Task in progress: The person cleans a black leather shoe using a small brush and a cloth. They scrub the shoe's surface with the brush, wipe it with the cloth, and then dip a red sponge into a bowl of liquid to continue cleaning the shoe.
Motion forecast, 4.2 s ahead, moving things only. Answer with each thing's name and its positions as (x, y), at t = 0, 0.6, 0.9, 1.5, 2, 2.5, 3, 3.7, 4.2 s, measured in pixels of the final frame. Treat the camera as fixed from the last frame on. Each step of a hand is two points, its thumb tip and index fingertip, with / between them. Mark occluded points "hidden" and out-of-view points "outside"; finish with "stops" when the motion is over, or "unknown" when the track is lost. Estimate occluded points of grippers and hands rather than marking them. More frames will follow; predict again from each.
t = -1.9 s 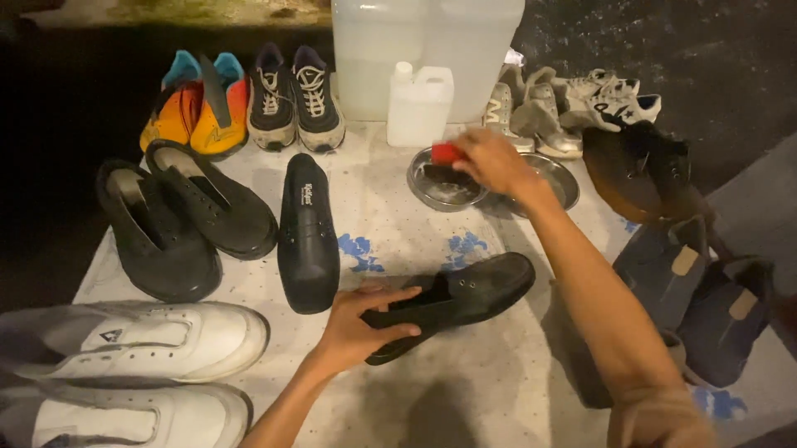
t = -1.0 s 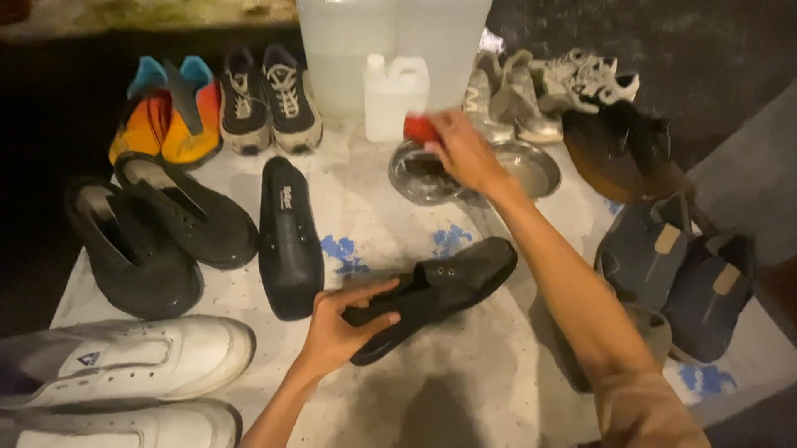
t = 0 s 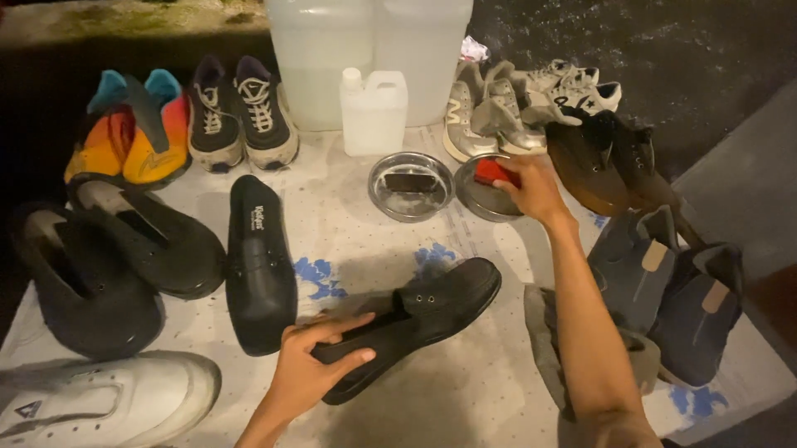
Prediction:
small red brush: (494, 173) (490, 181) (490, 182) (498, 169) (512, 146) (513, 143) stops
right hand: (492, 181)/(493, 163) (492, 191)/(494, 169) (491, 191)/(492, 170) (494, 179)/(498, 160) (507, 160)/(515, 133) (507, 157)/(517, 129) stops

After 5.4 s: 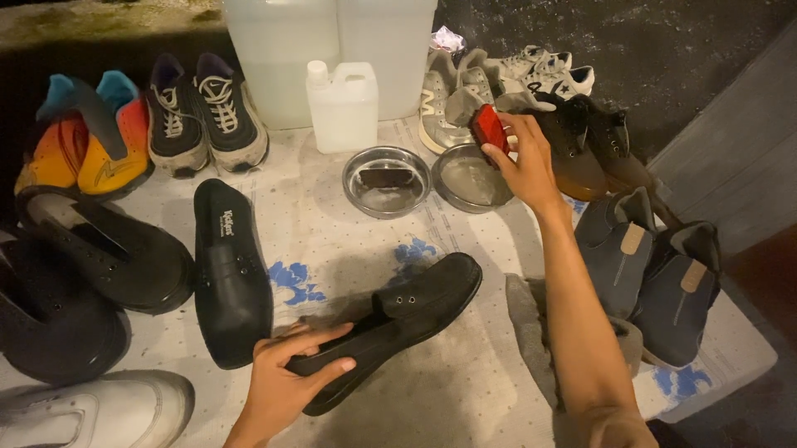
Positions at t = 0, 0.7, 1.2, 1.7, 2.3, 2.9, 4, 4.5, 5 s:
small red brush: (491, 129) (490, 129) (488, 129) (489, 130) (490, 130) (490, 131) (496, 136) (490, 142) (500, 143)
left hand: (353, 359)/(347, 323) (353, 358)/(347, 323) (353, 357)/(346, 322) (353, 356)/(346, 320) (352, 355)/(345, 319) (349, 352)/(344, 317) (342, 340)/(342, 315) (341, 341)/(340, 315) (333, 338)/(331, 313)

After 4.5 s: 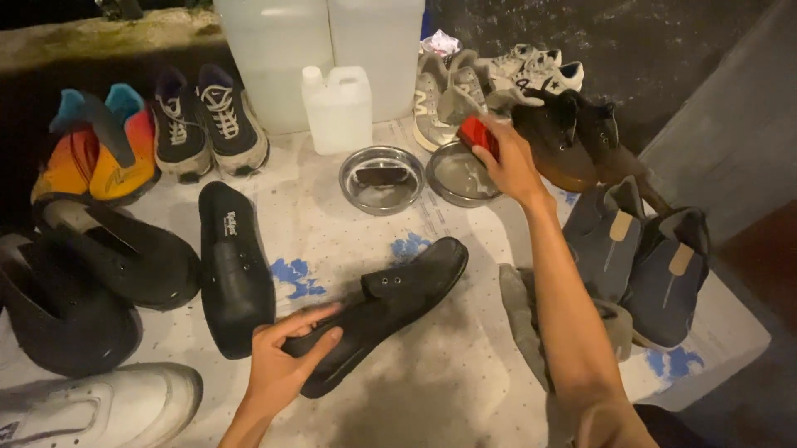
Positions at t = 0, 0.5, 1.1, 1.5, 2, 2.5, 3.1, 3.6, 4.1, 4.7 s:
right hand: (474, 146)/(480, 117) (486, 143)/(485, 113) (480, 153)/(484, 101) (496, 157)/(475, 130) (503, 149)/(480, 115) (502, 172)/(468, 130) (486, 162)/(474, 120) (482, 161)/(465, 124) (496, 178)/(465, 134) (495, 169)/(456, 143)

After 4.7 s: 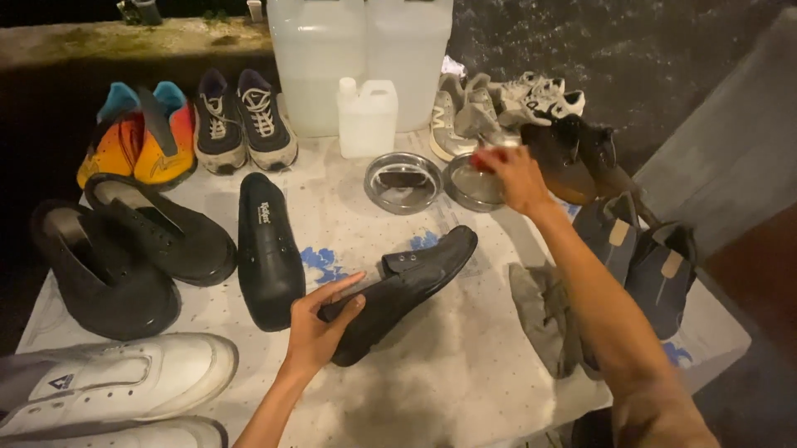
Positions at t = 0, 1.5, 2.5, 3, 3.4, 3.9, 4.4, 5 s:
black leather loafer: (400, 290) (398, 289) (399, 290) (413, 295) (432, 316) (445, 334) (450, 342) (409, 304)
small red brush: (484, 159) (499, 151) (496, 160) (506, 161) (507, 163) (512, 174) (511, 165) (511, 160)
left hand: (363, 298)/(362, 275) (362, 292)/(361, 266) (363, 296)/(362, 270) (375, 299)/(372, 272) (395, 323)/(389, 294) (421, 363)/(453, 332) (444, 341)/(490, 320) (391, 270)/(418, 253)
right hand: (507, 178)/(473, 152) (511, 180)/(483, 147) (511, 194)/(492, 150) (500, 173)/(508, 135) (508, 152)/(529, 134) (515, 162)/(532, 142) (492, 161)/(526, 152) (504, 159)/(519, 145)

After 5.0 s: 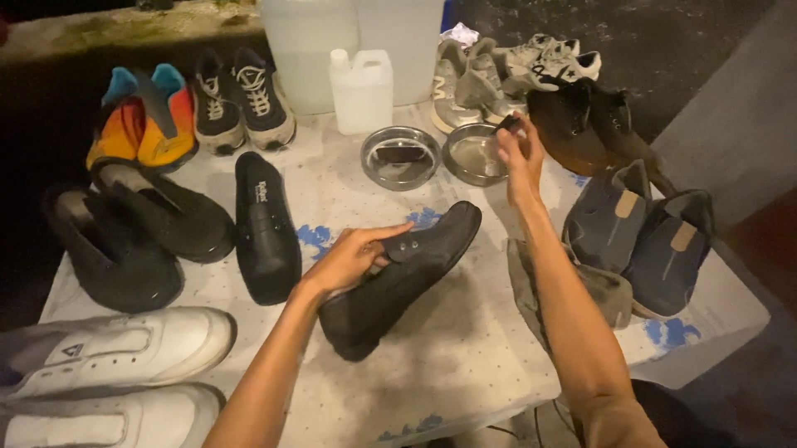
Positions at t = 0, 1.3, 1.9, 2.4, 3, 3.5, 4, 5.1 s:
black leather loafer: (401, 279) (382, 285) (382, 277) (383, 290) (378, 285) (376, 281) (376, 283) (397, 279)
small red brush: (508, 128) (401, 234) (395, 289) (415, 265) (400, 276) (396, 283) (385, 292) (387, 287)
left hand: (382, 246)/(409, 228) (376, 331)/(297, 296) (374, 341)/(330, 304) (378, 340)/(315, 307) (376, 340)/(309, 307) (375, 337)/(308, 309) (376, 342)/(309, 311) (391, 345)/(332, 310)
right hand: (499, 127)/(517, 112) (382, 254)/(422, 193) (370, 315)/(395, 264) (389, 282)/(422, 239) (379, 303)/(392, 257) (375, 317)/(387, 264) (365, 330)/(377, 271) (359, 310)/(381, 272)

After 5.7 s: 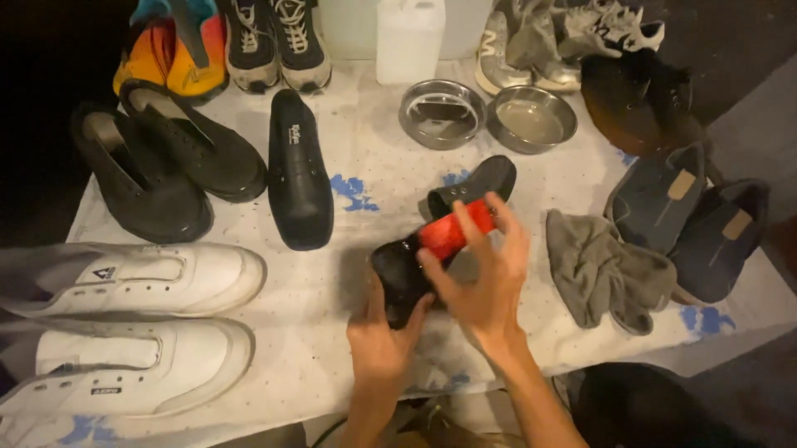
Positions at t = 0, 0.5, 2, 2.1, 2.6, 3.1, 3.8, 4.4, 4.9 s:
black leather loafer: (428, 249) (429, 240) (428, 240) (425, 239) (433, 232) stops
small red brush: (457, 229) (473, 223) (475, 208) (463, 212) (493, 196) (492, 201) (506, 193) (483, 188) (506, 181)
right hand: (426, 249)/(457, 206) (445, 242)/(473, 201) (439, 221)/(475, 182) (433, 233)/(466, 192) (465, 220)/(494, 173) (465, 230)/(487, 179) (476, 221)/(522, 166) (454, 217)/(485, 170) (477, 212)/(501, 157)

